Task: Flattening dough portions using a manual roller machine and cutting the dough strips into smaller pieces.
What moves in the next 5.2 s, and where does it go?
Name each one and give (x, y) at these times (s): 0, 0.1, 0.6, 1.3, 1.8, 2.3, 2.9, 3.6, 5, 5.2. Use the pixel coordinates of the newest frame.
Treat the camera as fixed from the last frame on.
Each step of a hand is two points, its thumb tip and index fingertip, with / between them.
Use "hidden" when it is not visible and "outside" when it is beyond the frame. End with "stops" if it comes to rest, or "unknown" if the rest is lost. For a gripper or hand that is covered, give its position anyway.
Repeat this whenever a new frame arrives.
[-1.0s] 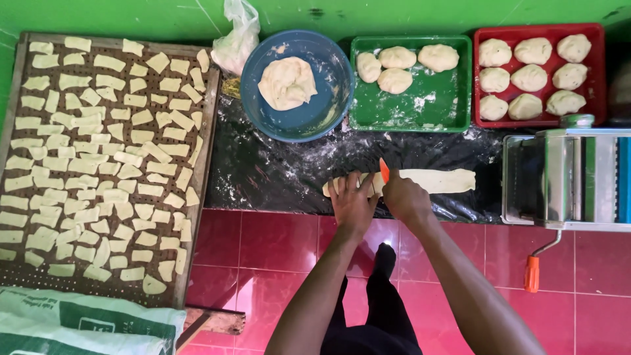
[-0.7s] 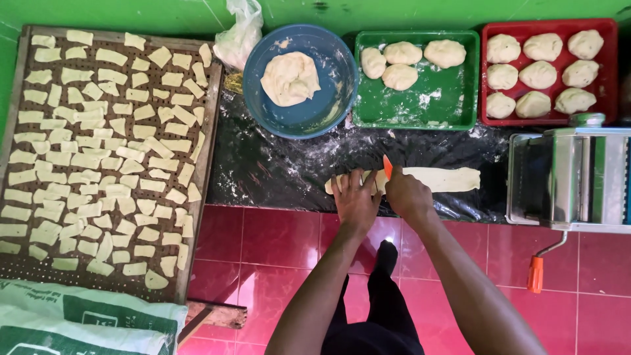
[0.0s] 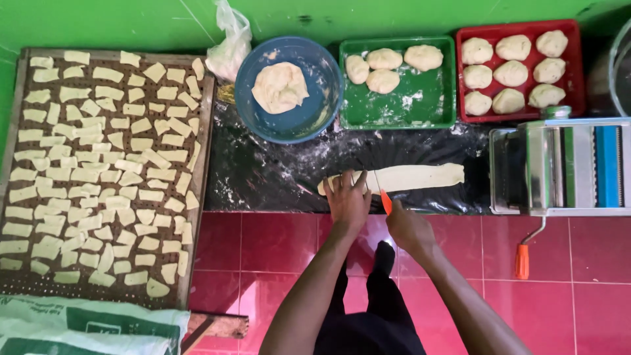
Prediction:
orange-handled knife: (386, 203) (393, 199) (380, 169) (385, 195) (396, 175) (384, 164) (386, 182) (403, 167) (403, 198) (409, 198)
left hand: (369, 192)/(364, 171) (369, 192)/(364, 171) (372, 194)/(366, 170) (373, 195)/(364, 171) (381, 193)/(375, 168) (377, 190)/(372, 166) (377, 189)/(370, 165) (384, 186)/(376, 162) (398, 188)/(390, 163) (400, 186)/(395, 165)
right hand: (393, 215)/(398, 210) (395, 208)/(401, 201) (384, 182)/(391, 172) (388, 207)/(396, 202) (398, 188)/(405, 183) (388, 178)/(394, 169) (389, 196)/(396, 191) (408, 177)/(413, 173) (407, 212)/(412, 205) (415, 206)/(418, 203)

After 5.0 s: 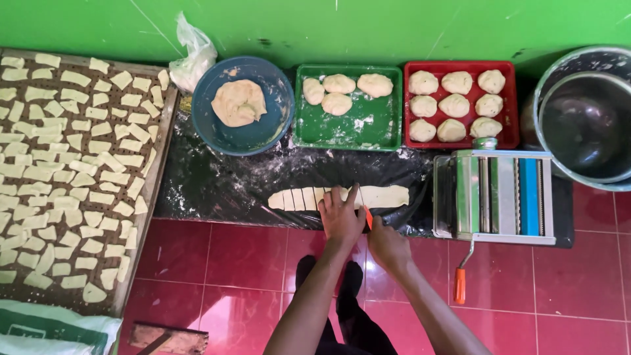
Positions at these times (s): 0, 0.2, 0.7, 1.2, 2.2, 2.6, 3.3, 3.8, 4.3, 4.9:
orange-handled knife: (369, 219) (374, 219) (376, 185) (374, 186) (385, 214) (388, 186) (388, 195) (393, 223) (397, 183) (396, 197)
left hand: (362, 209)/(355, 184) (364, 207)/(360, 186) (365, 204)/(362, 185) (362, 203)/(362, 185) (363, 204)/(362, 185) (377, 204)/(372, 184) (379, 202)/(377, 186) (378, 203)/(377, 188) (383, 203)/(385, 184) (386, 202)/(385, 185)
right hand: (372, 232)/(377, 226) (378, 227)/(383, 224) (379, 194)/(385, 189) (377, 198)/(384, 191) (391, 225)/(394, 223) (393, 198)/(399, 194) (389, 210)/(397, 204) (396, 235)/(402, 233) (400, 196)/(404, 190) (396, 211)/(404, 204)

